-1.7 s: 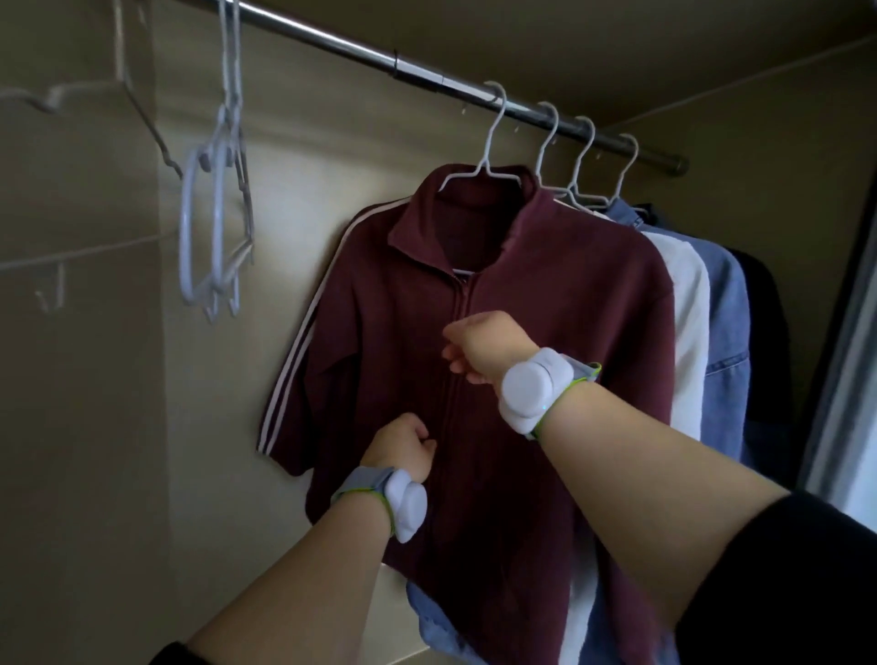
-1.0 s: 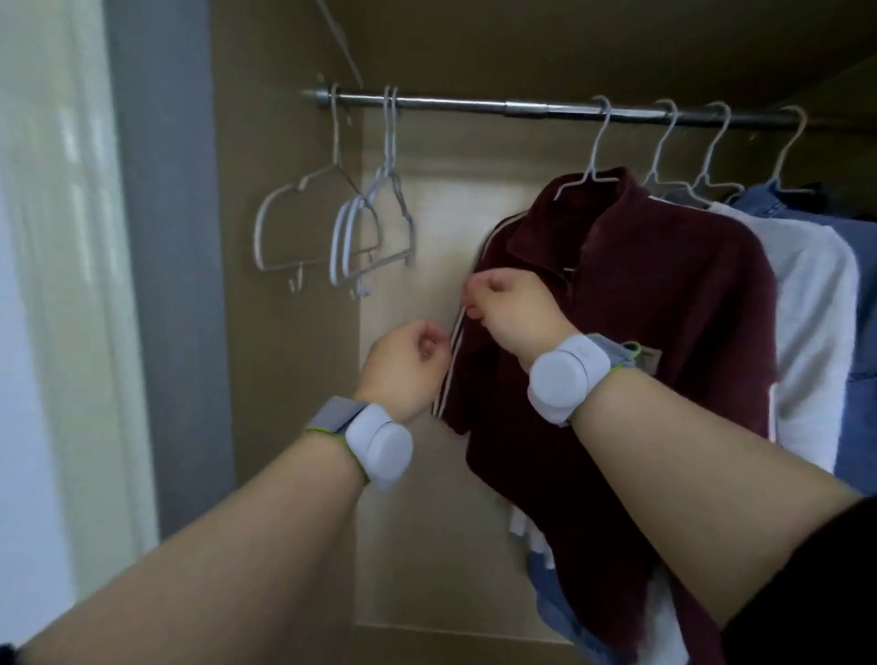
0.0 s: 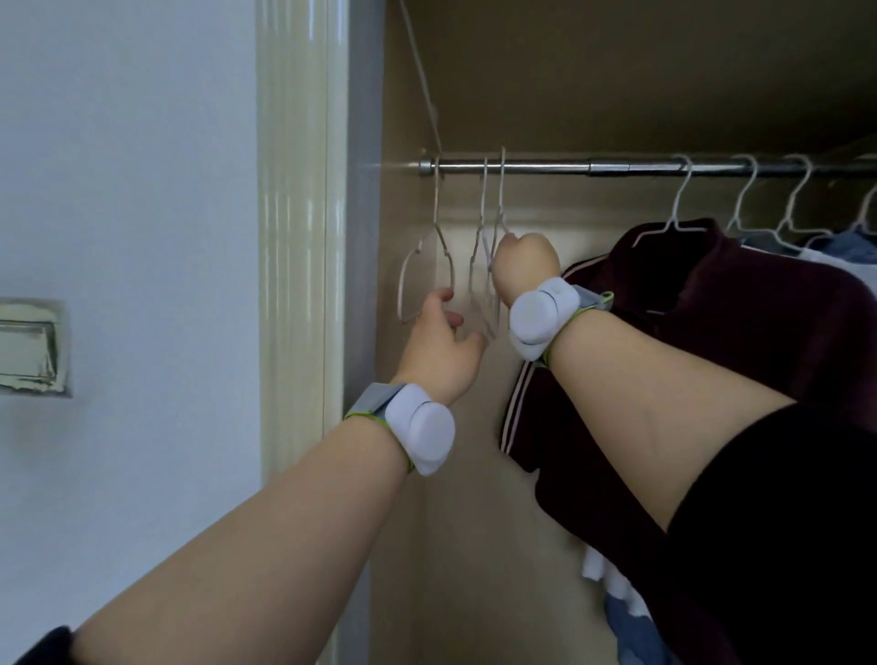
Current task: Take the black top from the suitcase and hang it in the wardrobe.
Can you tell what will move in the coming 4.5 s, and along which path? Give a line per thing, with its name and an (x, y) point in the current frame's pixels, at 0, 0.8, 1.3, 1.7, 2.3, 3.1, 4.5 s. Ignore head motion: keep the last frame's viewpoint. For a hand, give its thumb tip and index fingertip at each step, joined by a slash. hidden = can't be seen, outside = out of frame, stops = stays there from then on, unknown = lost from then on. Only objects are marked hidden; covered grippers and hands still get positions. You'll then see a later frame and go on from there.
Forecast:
white wire hanger: (500, 254) (662, 342) outside outside outside hidden hidden
left hand: (475, 328)/(449, 287) (634, 351)/(620, 308) (656, 549)/(676, 561) outside outside unknown
right hand: (520, 243)/(513, 254) (702, 319)/(699, 349) (683, 528)/(663, 532) outside outside unknown

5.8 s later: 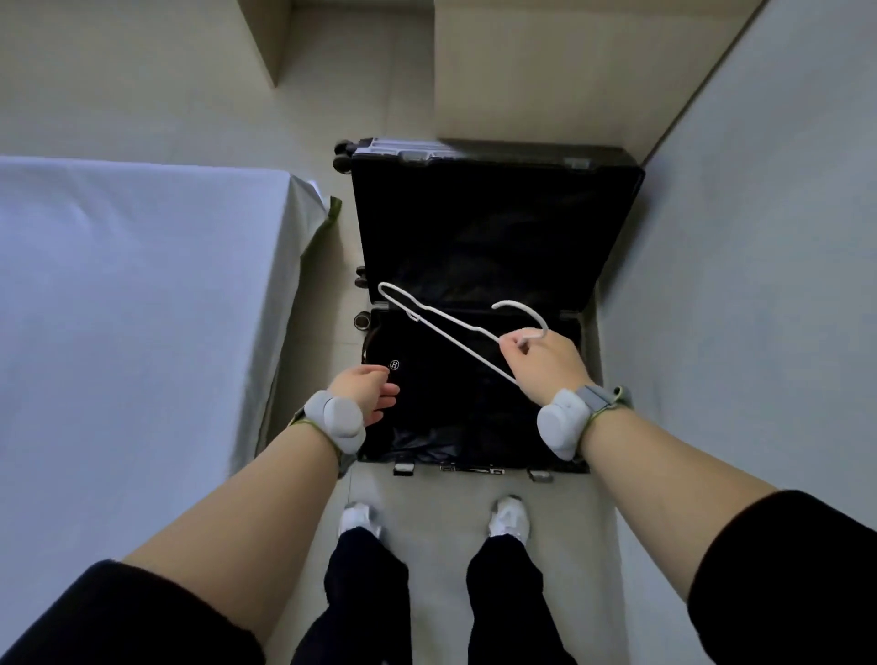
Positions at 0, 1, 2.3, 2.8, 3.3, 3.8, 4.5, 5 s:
white wire hanger: (500, 350) (461, 362) (478, 201) (712, 163) hidden hidden hidden hidden
black buttoned top with H logo: (425, 391) (417, 388) (446, 258) (480, 211) (407, 58) (286, 128) (164, 294) (267, 166)
left hand: (384, 372)/(393, 371) (408, 398)/(390, 391) (461, 213)/(468, 218) (363, 7)/(359, 18) outside outside unknown
right hand: (514, 337)/(527, 363) (468, 356)/(462, 359) (452, 291)/(462, 231) outside unknown

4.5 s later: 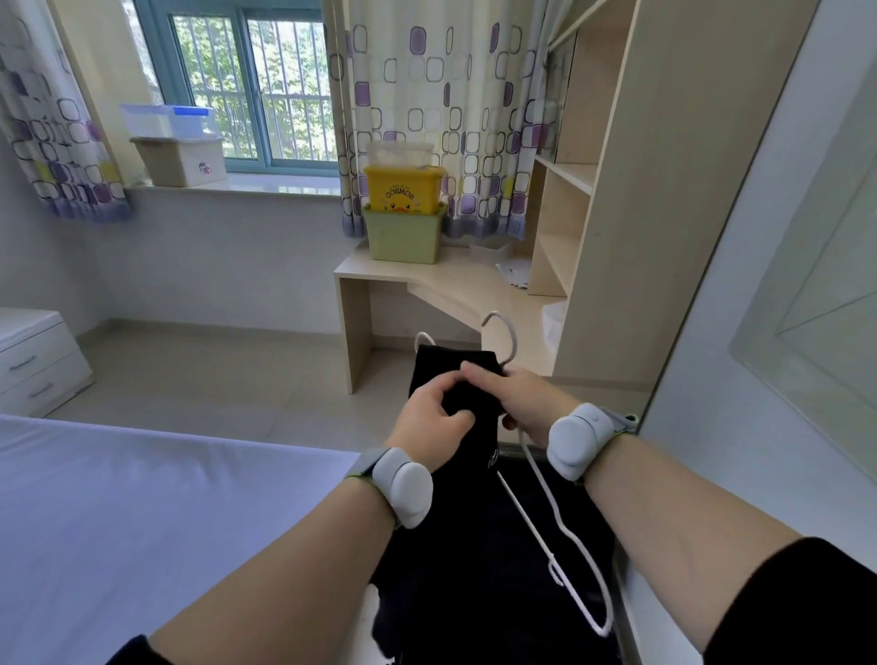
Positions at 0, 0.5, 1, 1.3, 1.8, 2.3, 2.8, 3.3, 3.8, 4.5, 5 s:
white wire hanger: (518, 439) (507, 428) (537, 447) (546, 434) (514, 300) (489, 282) (479, 340) (459, 354) (479, 359) (517, 372) (459, 478)
black buttoned top with H logo: (452, 507) (467, 469) (454, 498) (428, 481) (424, 498) (453, 507) (466, 469) (452, 460) (468, 470) (478, 493) (536, 645)
left hand: (466, 413)/(480, 374) (436, 414)/(431, 411) (390, 392)/(402, 388) (423, 333)/(433, 341) (427, 351)/(438, 349) (445, 365)/(452, 377) (445, 308)/(454, 324) (437, 287)/(455, 288) (375, 310)/(391, 318) (336, 334)/(348, 342) (373, 449)/(374, 453)
right hand: (458, 363)/(470, 389) (468, 373)/(464, 371) (499, 382)/(497, 397) (521, 372)/(529, 392) (591, 272)/(584, 318) (548, 263)/(559, 300) (521, 324)/(542, 352) (497, 351)/(458, 393) (535, 336)/(523, 369) (552, 342)/(580, 377) (436, 470)/(472, 481)

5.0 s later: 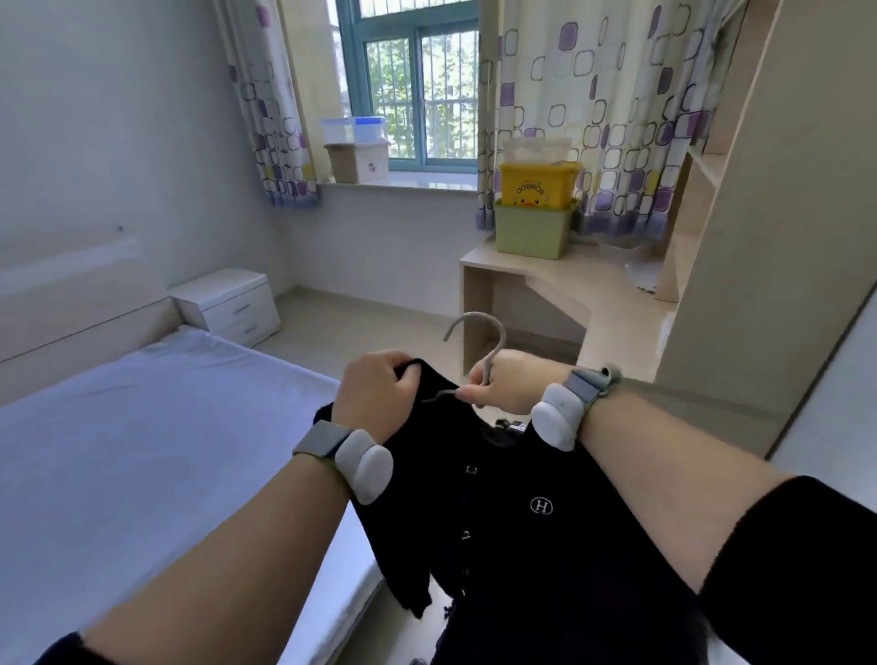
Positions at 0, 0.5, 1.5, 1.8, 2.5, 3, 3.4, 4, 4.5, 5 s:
white wire hanger: (473, 398) (202, 461) outside outside hidden hidden hidden hidden hidden hidden
black buttoned top with H logo: (500, 528) (325, 573) outside outside hidden hidden hidden outside outside outside
left hand: (412, 357)/(415, 364) (84, 477)/(103, 514) outside outside unknown
right hand: (455, 386)/(483, 403) (207, 405)/(237, 423) outside outside unknown

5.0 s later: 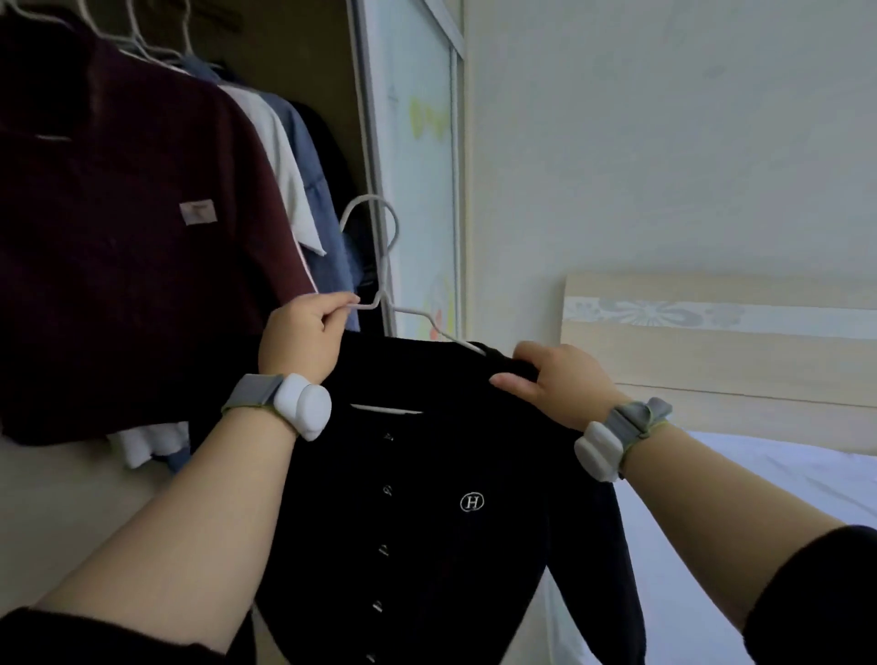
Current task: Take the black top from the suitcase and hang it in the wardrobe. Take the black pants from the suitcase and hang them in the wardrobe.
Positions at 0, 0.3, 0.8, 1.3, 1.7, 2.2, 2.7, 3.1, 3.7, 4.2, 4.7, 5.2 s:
white wire hanger: (384, 329) (275, 282) (129, 191) outside outside outside outside outside stops
black buttoned top with H logo: (404, 500) (343, 427) (237, 350) (162, 269) (115, 246) (103, 264) (151, 262) (117, 266) stops
sliding wardrobe door with cartoon print: (418, 206) (418, 206) (418, 206) (418, 206) (418, 206) (418, 206) (418, 206) (418, 206) (418, 206) (418, 206) (440, 208) (434, 212)
left hand: (344, 305)/(355, 296) (234, 262)/(248, 249) (82, 169)/(108, 149) (33, 110)/outside (41, 117)/outside (51, 107)/outside (93, 37)/(29, 8) (105, 90)/(58, 65) (256, 226)/(242, 217) (358, 244)/(355, 233) (377, 244)/(364, 232) (367, 230)/(355, 218)
right hand: (491, 368)/(520, 372) (390, 295)/(409, 294) (290, 210)/(304, 207) (192, 75)/(219, 91) (91, 19)/(140, 55) (71, 54)/(100, 88) (112, 50)/(148, 83) (175, 59)/(169, 89) (287, 214)/(273, 214) (380, 237)/(376, 218) (385, 241)/(392, 234) (364, 245)/(374, 235)

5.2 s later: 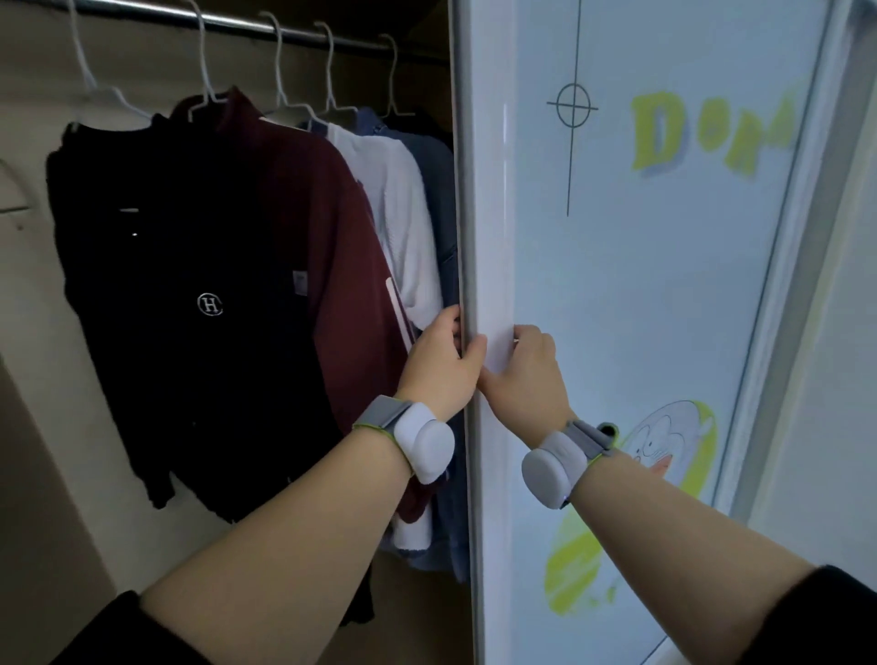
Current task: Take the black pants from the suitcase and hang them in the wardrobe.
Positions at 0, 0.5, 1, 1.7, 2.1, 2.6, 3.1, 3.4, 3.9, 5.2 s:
sliding wardrobe door with cartoon print: (630, 315) (436, 371) (145, 440) (40, 354) (34, 350) outside outside hidden hidden hidden
left hand: (480, 333)/(477, 308) (312, 375)/(311, 339) (14, 431)/outside outside outside outside unknown
right hand: (470, 354)/(506, 337) (299, 408)/(356, 382) (22, 456)/(108, 462) outside outside outside unknown

